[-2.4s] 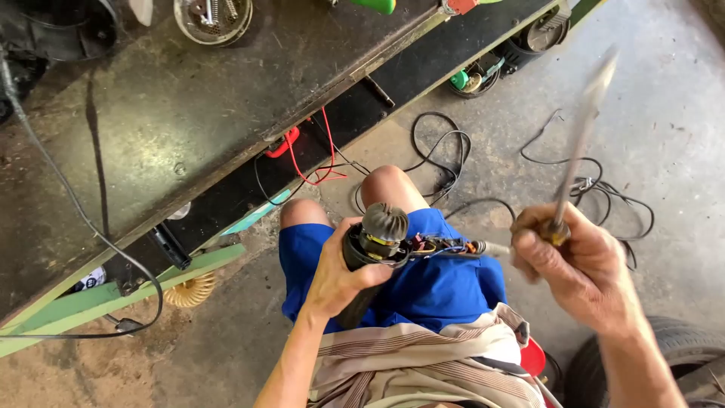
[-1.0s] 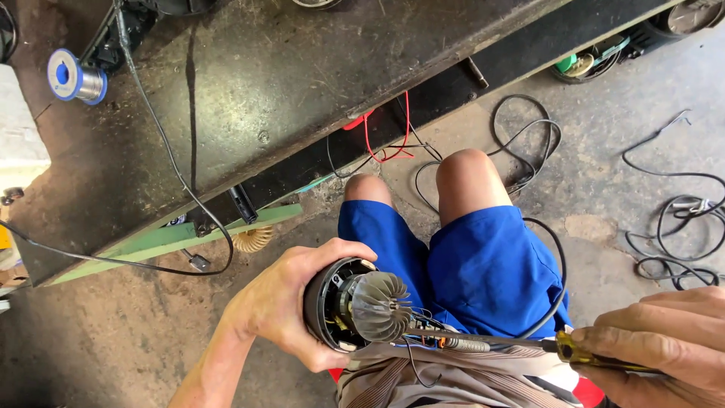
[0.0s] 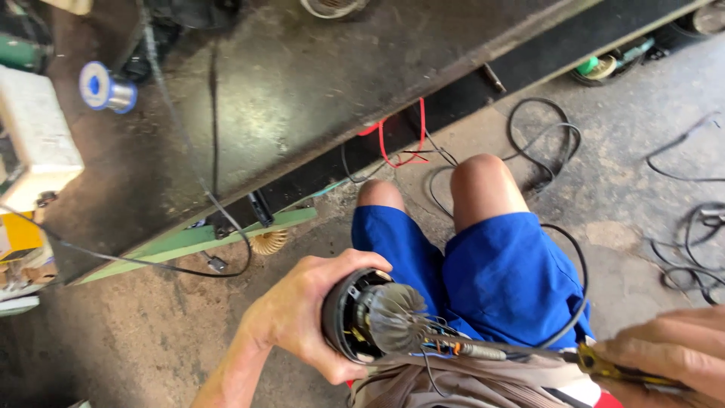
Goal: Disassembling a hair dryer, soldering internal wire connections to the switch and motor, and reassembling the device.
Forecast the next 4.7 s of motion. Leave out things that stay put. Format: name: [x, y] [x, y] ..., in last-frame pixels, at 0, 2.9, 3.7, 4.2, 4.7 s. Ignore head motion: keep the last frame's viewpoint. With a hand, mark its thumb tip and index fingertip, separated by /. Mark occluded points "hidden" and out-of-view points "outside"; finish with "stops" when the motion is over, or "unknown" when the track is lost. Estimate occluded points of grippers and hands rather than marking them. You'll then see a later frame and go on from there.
opened black hair dryer with exposed fan: [369, 317] [355, 346] [383, 298] [235, 172] [117, 130]
long screwdriver with yellow and black handle: [578, 358] [561, 330] hidden hidden [514, 280]
left hand: [364, 366]/[388, 270] [364, 383]/[372, 328] [362, 326]/[423, 280] [160, 203]/[263, 97] [86, 88]/[156, 90]
right hand: [589, 384]/[597, 340] [574, 356]/[556, 327] unknown

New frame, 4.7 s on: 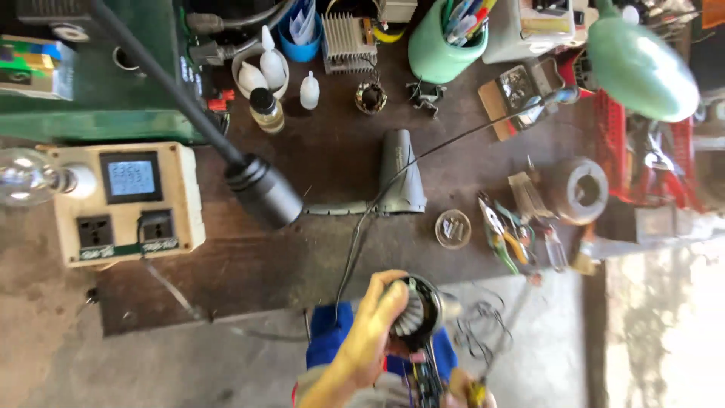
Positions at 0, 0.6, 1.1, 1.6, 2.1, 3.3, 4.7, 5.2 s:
opened black hair dryer with exposed fan: [415, 313] [376, 343] [393, 356] [399, 349] [399, 349] [392, 361] [336, 344] [348, 333]
long screwdriver with yellow and black handle: [485, 372] [459, 387] [456, 384] [464, 390] [472, 382] [463, 377] [463, 325] [471, 280]
left hand: [401, 287]/[408, 281] [355, 331]/[363, 314] [384, 394]/[378, 299] [402, 366]/[393, 294] [396, 365]/[391, 298] [397, 381]/[382, 310] [342, 341]/[339, 313] [361, 344]/[353, 307]
right hand: [448, 394]/[454, 374] outside outside/[425, 401] outside/[431, 404] outside/[445, 388] [446, 407]/[428, 395] [478, 373]/[461, 343] [479, 304]/[477, 288]

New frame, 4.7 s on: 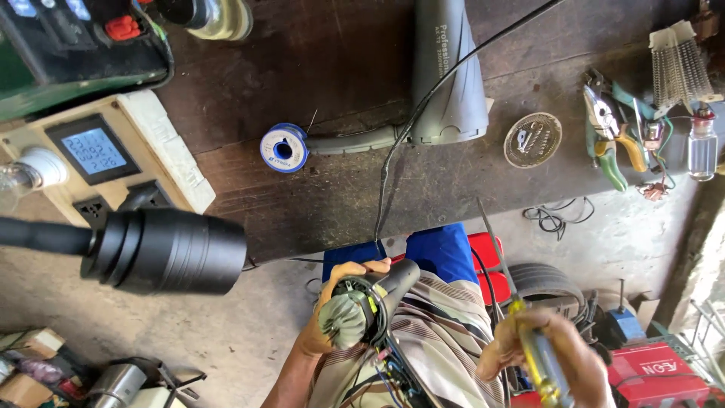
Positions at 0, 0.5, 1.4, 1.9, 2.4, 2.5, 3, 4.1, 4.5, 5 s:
opened black hair dryer with exposed fan: [362, 311] [369, 316] [385, 306] [386, 306] [396, 309] [392, 310] [378, 306] [433, 237] [421, 298] [406, 316]
long screwdriver with yellow and black handle: [515, 304] [535, 244] [508, 342] [491, 334] [505, 362] [515, 365] [573, 368] [570, 252] [541, 300] [498, 302]
left hand: [370, 306]/[364, 275] [383, 330]/[375, 281] [396, 330]/[393, 270] [401, 333]/[396, 271] [411, 333]/[404, 276] [408, 336]/[400, 275] [393, 334]/[379, 270] [438, 253]/[426, 214] [420, 305]/[417, 283] [406, 326]/[408, 297]
right hand: [528, 373]/[511, 324] [543, 282]/[543, 256] [437, 318]/[440, 315] [423, 311]/[433, 306] [447, 328]/[456, 329] [464, 336]/[475, 339] [499, 332]/[514, 338] [599, 273]/[580, 250] [576, 312]/[576, 304] [527, 301]/[510, 290]

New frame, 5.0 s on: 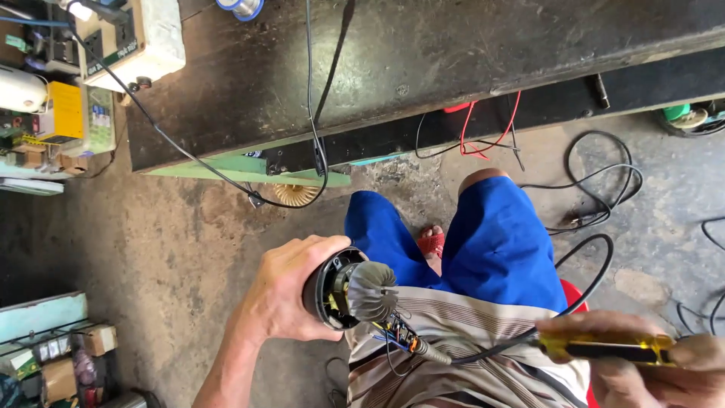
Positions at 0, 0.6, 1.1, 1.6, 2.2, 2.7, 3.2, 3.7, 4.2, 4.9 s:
opened black hair dryer with exposed fan: [346, 290] [366, 291] [367, 294] [366, 295] [367, 299] [370, 297] stops
long screwdriver with yellow and black handle: [539, 342] [574, 328] [523, 328] [524, 329] [518, 343] [515, 340] [519, 349] [517, 349] [515, 358] [511, 346]
left hand: [348, 324]/[349, 244] [359, 323]/[368, 244] [367, 326]/[370, 249] [367, 325]/[369, 248] [372, 327]/[374, 255] [371, 327]/[376, 254] [376, 329]/[380, 257] [372, 333]/[375, 255] stops
right hand: [603, 344]/[570, 330] [648, 333]/[665, 331] [588, 332]/[610, 333] [591, 333]/[611, 334] [569, 375]/[593, 358] [546, 355]/[547, 329] [549, 366]/[559, 335] [536, 369]/[538, 335] [522, 376]/[528, 345] [523, 351]/[524, 342]

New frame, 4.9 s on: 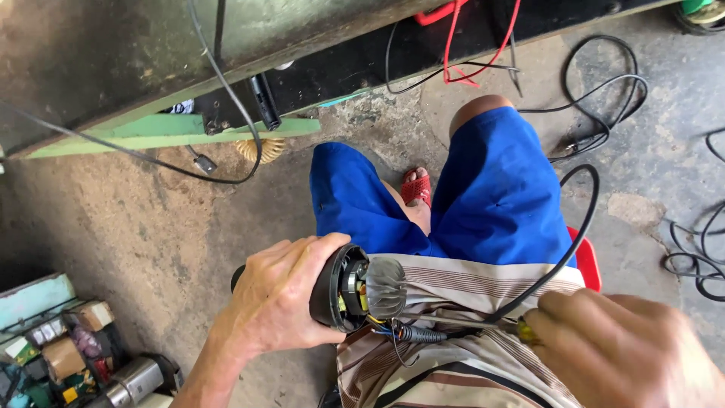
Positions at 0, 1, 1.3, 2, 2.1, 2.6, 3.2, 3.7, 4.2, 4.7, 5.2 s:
opened black hair dryer with exposed fan: [349, 288] [345, 288] [346, 287] [343, 288] [343, 287] [342, 287] [329, 291] [331, 305] stops
long screwdriver with yellow and black handle: [519, 330] [504, 335] [508, 338] [504, 335] [504, 336] [502, 337] [561, 364] [512, 307] [498, 303] [500, 301] [498, 314]
left hand: [350, 322]/[343, 238] [355, 313]/[344, 240] [352, 317]/[344, 239] [354, 312]/[340, 240] [352, 312]/[341, 240] [353, 312]/[339, 241] [343, 313]/[324, 245] [350, 318]/[337, 259] [352, 321]/[338, 258] [346, 311]/[331, 241] [351, 320]/[331, 245]
right hand: [534, 336]/[534, 323] [524, 349]/[517, 321] [504, 351]/[516, 342] [485, 350]/[523, 343] [484, 349]/[525, 343] [500, 343]/[502, 343] [576, 367]/[572, 348] [512, 343]/[525, 296] [479, 333]/[511, 294] [484, 333]/[514, 289] [522, 302]/[536, 297]

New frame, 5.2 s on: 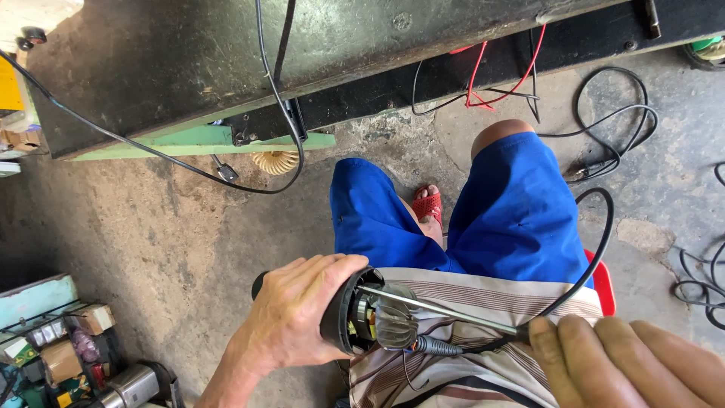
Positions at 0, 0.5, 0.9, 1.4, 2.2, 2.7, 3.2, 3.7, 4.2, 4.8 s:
opened black hair dryer with exposed fan: [360, 313] [360, 313] [363, 312] [362, 308] [351, 249] [434, 239] [481, 264] [467, 268] [502, 269] [510, 262]
long screwdriver with yellow and black handle: [521, 333] [520, 334] [525, 336] [523, 337] outside outside outside outside hidden hidden
left hand: [376, 334]/[362, 259] [374, 325]/[360, 259] [385, 339]/[362, 258] [370, 333]/[364, 255] [379, 283]/[320, 208] [486, 255]/[396, 212] [494, 293]/[450, 226] [481, 302]/[471, 244] [509, 244]/[513, 237] [505, 246]/[486, 255]
right hand: [545, 322]/[561, 318] [546, 336]/[536, 326] [563, 333]/[546, 320] [532, 345]/[541, 323] outside [589, 230]/[585, 229] [561, 251]/[544, 221] [535, 247]/[534, 224] [519, 289]/[533, 271] [523, 270]/[520, 267]

